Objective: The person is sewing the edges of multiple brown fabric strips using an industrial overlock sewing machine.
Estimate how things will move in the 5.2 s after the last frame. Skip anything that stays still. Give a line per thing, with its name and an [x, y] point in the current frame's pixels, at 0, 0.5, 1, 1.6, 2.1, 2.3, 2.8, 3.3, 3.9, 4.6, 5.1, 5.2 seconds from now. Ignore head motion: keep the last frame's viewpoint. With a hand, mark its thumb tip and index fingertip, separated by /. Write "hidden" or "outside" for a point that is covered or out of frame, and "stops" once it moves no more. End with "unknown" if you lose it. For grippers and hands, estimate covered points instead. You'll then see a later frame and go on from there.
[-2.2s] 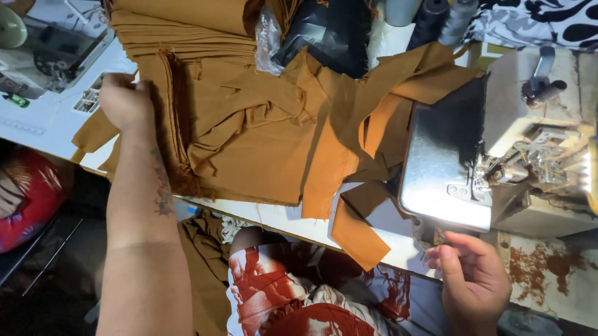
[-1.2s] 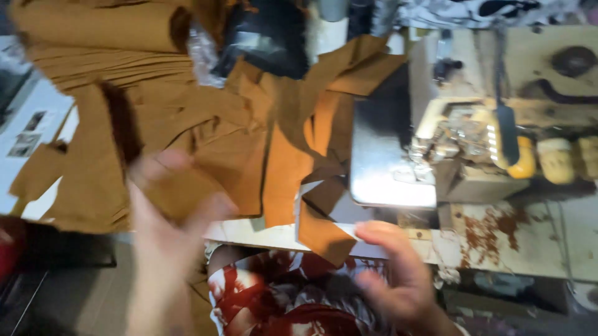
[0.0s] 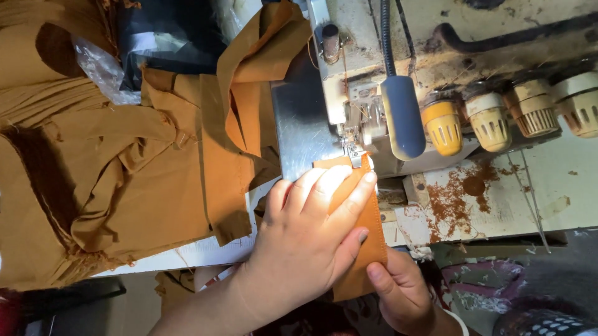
brown fabric strip: [353, 231] [339, 182] [326, 140] [285, 109] [275, 115] stops
brown fabric strip: hidden hidden hidden hidden hidden hidden hidden outside [312, 277] [359, 238] [356, 223] [351, 205]
left hand: [364, 232]/[368, 180] [364, 243]/[369, 208] [350, 198]/[339, 178] [286, 154]/[275, 120] [3, 193]/outside outside [4, 173]/[26, 167] outside [319, 224]/[327, 210] [356, 251]/[371, 192] [365, 254]/[373, 200] [364, 257]/[374, 208]
right hand: [374, 269]/[351, 265] [373, 247]/[365, 261] [375, 209]/[353, 216] outside/[349, 299] [356, 327]/outside [220, 270]/[211, 210] [186, 269]/[195, 200] [198, 270]/[180, 234] [327, 283]/[319, 283] [366, 266]/[342, 249] [374, 254]/[353, 248] [371, 256]/[351, 246]

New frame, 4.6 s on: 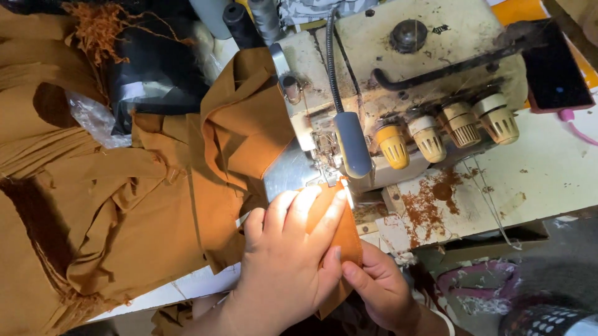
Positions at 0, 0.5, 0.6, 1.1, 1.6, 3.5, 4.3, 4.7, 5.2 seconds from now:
brown fabric strip: [338, 241] [335, 227] [328, 212] [317, 181] [275, 127] hidden hidden hidden hidden
brown fabric strip: hidden hidden hidden hidden hidden [300, 285] [333, 266] [339, 253] [329, 229]
left hand: [335, 253]/[343, 197] [343, 254]/[345, 204] [342, 256]/[345, 211] [339, 241]/[339, 220] [303, 166]/[303, 155] outside/[278, 312] [312, 255]/[329, 207] [325, 247]/[334, 195] [328, 251]/[335, 215]
right hand: [348, 267]/[326, 254] [355, 256]/[336, 253] [353, 258]/[335, 250] [351, 238]/[337, 251] [355, 225]/[335, 227] unknown

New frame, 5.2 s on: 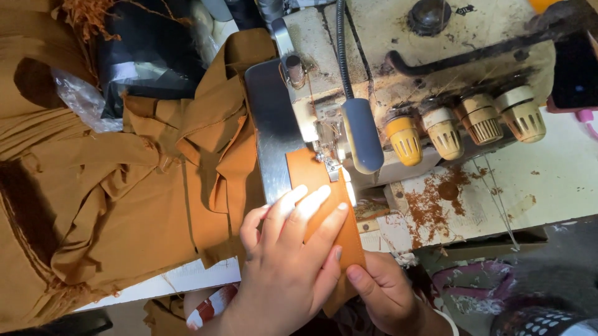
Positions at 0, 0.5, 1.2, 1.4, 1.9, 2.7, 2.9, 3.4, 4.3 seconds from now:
brown fabric strip: [334, 224] [314, 183] [286, 117] [274, 103] [234, 115] stops
brown fabric strip: hidden hidden hidden hidden hidden outside [193, 308] [331, 259] [340, 235]
left hand: [335, 247]/[343, 209] [339, 255]/[352, 220] [306, 164]/[307, 148] [288, 152]/[276, 132] outside outside outside/[184, 291] [316, 228]/[337, 207] [339, 243]/[351, 202]
right hand: [353, 270]/[343, 286] [356, 250]/[347, 268] [357, 226]/[334, 231] [359, 235]/[337, 234] [341, 237]/[330, 230] [335, 240]/[326, 225] outside/[262, 271] [339, 286]/[321, 286] [360, 264]/[340, 267]

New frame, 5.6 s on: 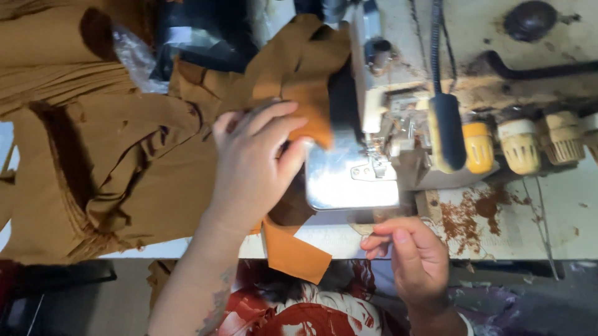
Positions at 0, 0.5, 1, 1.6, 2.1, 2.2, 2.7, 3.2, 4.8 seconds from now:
brown fabric strip: [304, 93] [270, 103] stops
brown fabric strip: hidden hidden hidden hidden hidden hidden [129, 206] [358, 271] hidden
left hand: [304, 140]/[299, 125] [11, 142]/[4, 143] [18, 145]/[15, 150] [10, 151]/[8, 147] [5, 152]/[21, 152] [4, 151]/[20, 149] [75, 216]/[82, 196] [357, 217]/[371, 208] [312, 250]/[332, 234]
right hand: [399, 232]/[377, 229] [378, 230]/[360, 227] [388, 224]/[374, 219] [381, 222]/[370, 217] [377, 226]/[368, 218] [375, 227]/[366, 219] [338, 270]/[329, 239] [356, 290]/[340, 292] unknown

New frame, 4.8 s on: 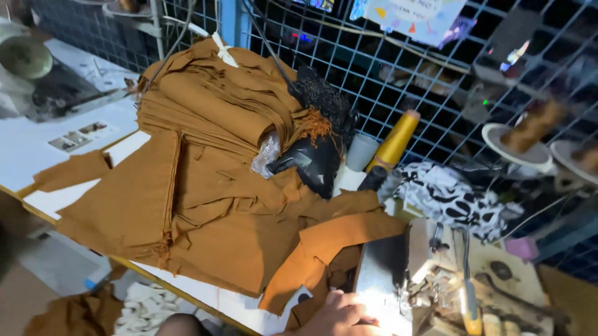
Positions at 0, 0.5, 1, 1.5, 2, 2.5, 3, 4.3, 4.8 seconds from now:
brown fabric strip: hidden hidden outside outside outside outside outside [398, 284] [377, 249]
left hand: outside [358, 333]/[369, 320] [367, 333]/[374, 330] outside outside/[424, 334] outside outside [412, 309]/[412, 296] [382, 277]/[381, 258]

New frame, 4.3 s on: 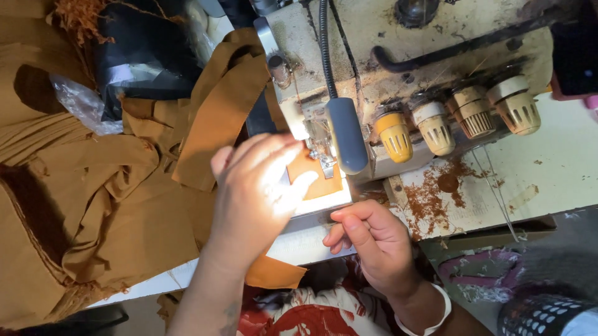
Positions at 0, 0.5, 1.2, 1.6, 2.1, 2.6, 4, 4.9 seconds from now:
brown fabric strip: [297, 140] [255, 114] [248, 112] stops
brown fabric strip: hidden hidden hidden hidden outside [303, 250] [341, 257] [323, 228]
left hand: [308, 171]/[303, 154] [261, 156]/[246, 131] outside outside outside [271, 227]/[263, 204] [329, 254]/[350, 207] [328, 267]/[339, 222]
right hand: [350, 219]/[336, 218] [352, 226]/[341, 222] [345, 223]/[338, 219] [337, 224]/[331, 218] [337, 233]/[331, 225] [328, 266]/[316, 262] [354, 302]/[342, 301] [353, 280]/[349, 293]

